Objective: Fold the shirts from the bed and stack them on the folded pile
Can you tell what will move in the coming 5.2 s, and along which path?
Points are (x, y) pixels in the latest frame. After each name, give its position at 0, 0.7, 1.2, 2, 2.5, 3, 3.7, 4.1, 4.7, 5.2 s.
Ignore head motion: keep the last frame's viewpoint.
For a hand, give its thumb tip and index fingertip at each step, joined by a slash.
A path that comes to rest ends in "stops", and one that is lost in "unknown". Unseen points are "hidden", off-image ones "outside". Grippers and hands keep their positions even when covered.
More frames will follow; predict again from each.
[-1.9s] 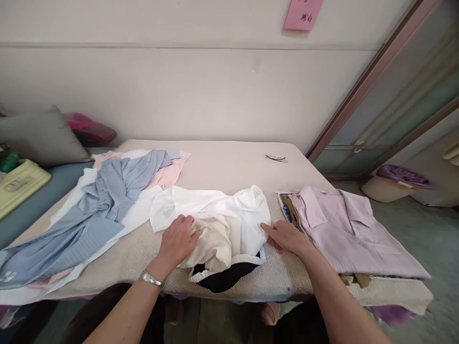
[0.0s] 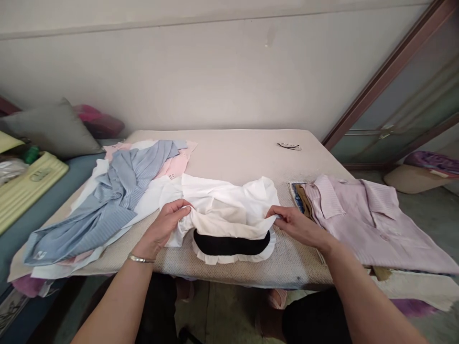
white blouse with black collar: (228, 212) (222, 208) (218, 207) (218, 209) (216, 213) (215, 212) (212, 210) (217, 207) (221, 209) (209, 220)
left hand: (191, 208)/(192, 209) (208, 213)/(203, 212) (197, 206)/(197, 211) (193, 223)/(198, 213) (185, 214)/(188, 216) (188, 213)/(190, 213) (196, 227)/(208, 215) (191, 226)/(202, 222) (187, 220)/(196, 215) (139, 215)/(147, 215)
right hand: (275, 220)/(268, 222) (260, 201)/(265, 207) (258, 212)/(259, 213) (241, 219)/(236, 220) (215, 237)/(225, 252) (208, 224)/(211, 227) (216, 216)/(216, 218) (212, 224)/(208, 222) (276, 215)/(274, 215) (311, 202)/(306, 214)

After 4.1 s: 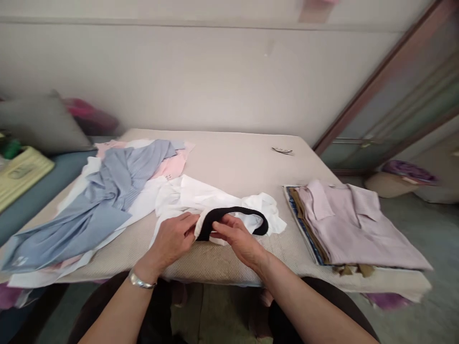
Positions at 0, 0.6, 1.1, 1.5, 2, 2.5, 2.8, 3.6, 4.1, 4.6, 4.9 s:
white blouse with black collar: (219, 208) (221, 211) (215, 221) hidden hidden outside (251, 188) (223, 215) (226, 197) (225, 221) (225, 221)
left hand: (192, 227)/(203, 224) (188, 221)/(196, 216) (144, 216)/(150, 216) unknown
right hand: (215, 225)/(210, 223) (274, 217)/(272, 217) (313, 204)/(307, 215) unknown

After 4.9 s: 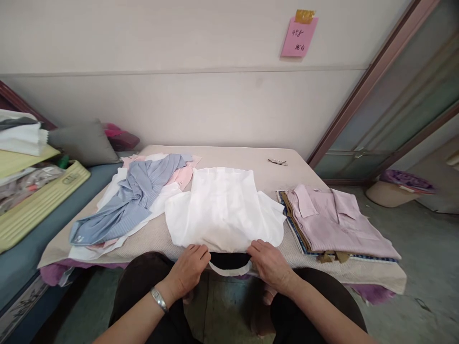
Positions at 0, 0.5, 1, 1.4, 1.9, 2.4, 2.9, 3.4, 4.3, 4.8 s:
white blouse with black collar: (225, 215) (225, 211) (224, 212) (223, 208) (223, 204) (223, 206) (224, 207) (223, 203) (224, 199) (218, 201)
left hand: (199, 261)/(207, 262) (198, 202)/(198, 205) (197, 170)/(196, 172) (198, 167)/(196, 169) (214, 173)/(213, 169) (214, 171)/(212, 166) (219, 169)/(218, 165) (194, 187)/(195, 191) (189, 209)/(183, 212) (174, 203)/(174, 205)
right hand: (255, 258)/(251, 259) (251, 209)/(253, 214) (252, 169)/(253, 173) (253, 167)/(254, 170) (233, 174)/(237, 170) (230, 175)/(235, 169) unknown

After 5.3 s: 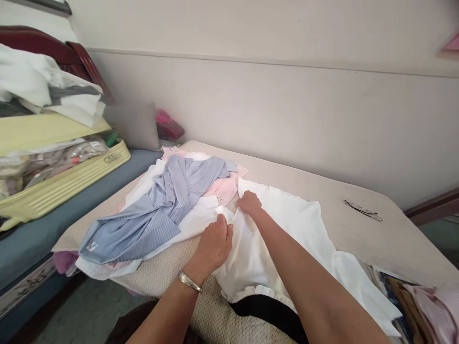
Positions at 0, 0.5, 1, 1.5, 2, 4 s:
white blouse with black collar: (276, 248) (296, 260) (290, 258) (299, 257) (299, 257) (287, 259)
left hand: (231, 224)/(228, 229) (271, 269)/(269, 268) (248, 281)/(242, 272) (242, 281)/(246, 269) (244, 276)/(243, 273) (228, 291)/(232, 286)

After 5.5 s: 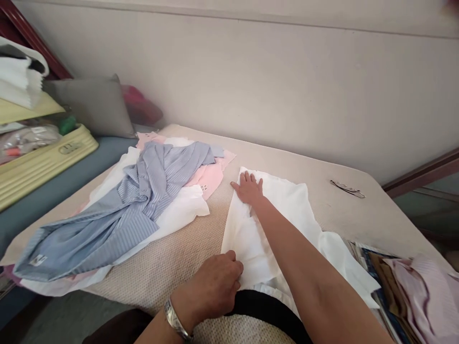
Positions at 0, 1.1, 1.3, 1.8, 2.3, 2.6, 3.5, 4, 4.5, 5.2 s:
white blouse with black collar: (276, 244) (285, 241) (283, 246) (286, 251) (289, 251) (284, 250) (265, 238) (261, 240) (265, 240) (277, 242)
left hand: (237, 281)/(238, 287) (231, 268)/(236, 276) (242, 253)/(250, 256) (309, 318)/(313, 300) (321, 330)/(307, 284) (299, 278)/(294, 265) (284, 276)/(288, 246) (267, 274)/(262, 257) (265, 270)/(262, 270) (272, 252)/(254, 235)
right hand: (233, 181)/(243, 173) (263, 328)/(255, 284) (315, 284)/(312, 269) (365, 281)/(365, 269) (383, 266)/(373, 254) (314, 264)/(304, 256) (296, 187)/(296, 187) (285, 188)/(281, 182) (282, 206)/(281, 197) (329, 324)/(324, 310)

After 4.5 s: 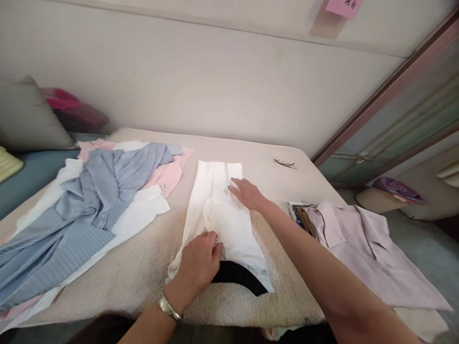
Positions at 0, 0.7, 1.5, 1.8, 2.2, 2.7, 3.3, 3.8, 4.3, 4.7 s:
left hand: (218, 243)/(218, 244) (221, 227)/(209, 218) (209, 226)/(208, 229) (222, 233)/(220, 219) (226, 240)/(225, 225) (194, 200)/(194, 204) (198, 167)/(195, 169) (212, 170)/(207, 163) (242, 181)/(241, 171) (245, 177)/(245, 168)
right hand: (231, 189)/(232, 182) (265, 266)/(262, 258) (270, 241)/(274, 248) (261, 265)/(268, 261) (256, 247)/(262, 244) (229, 242)/(233, 218) stops

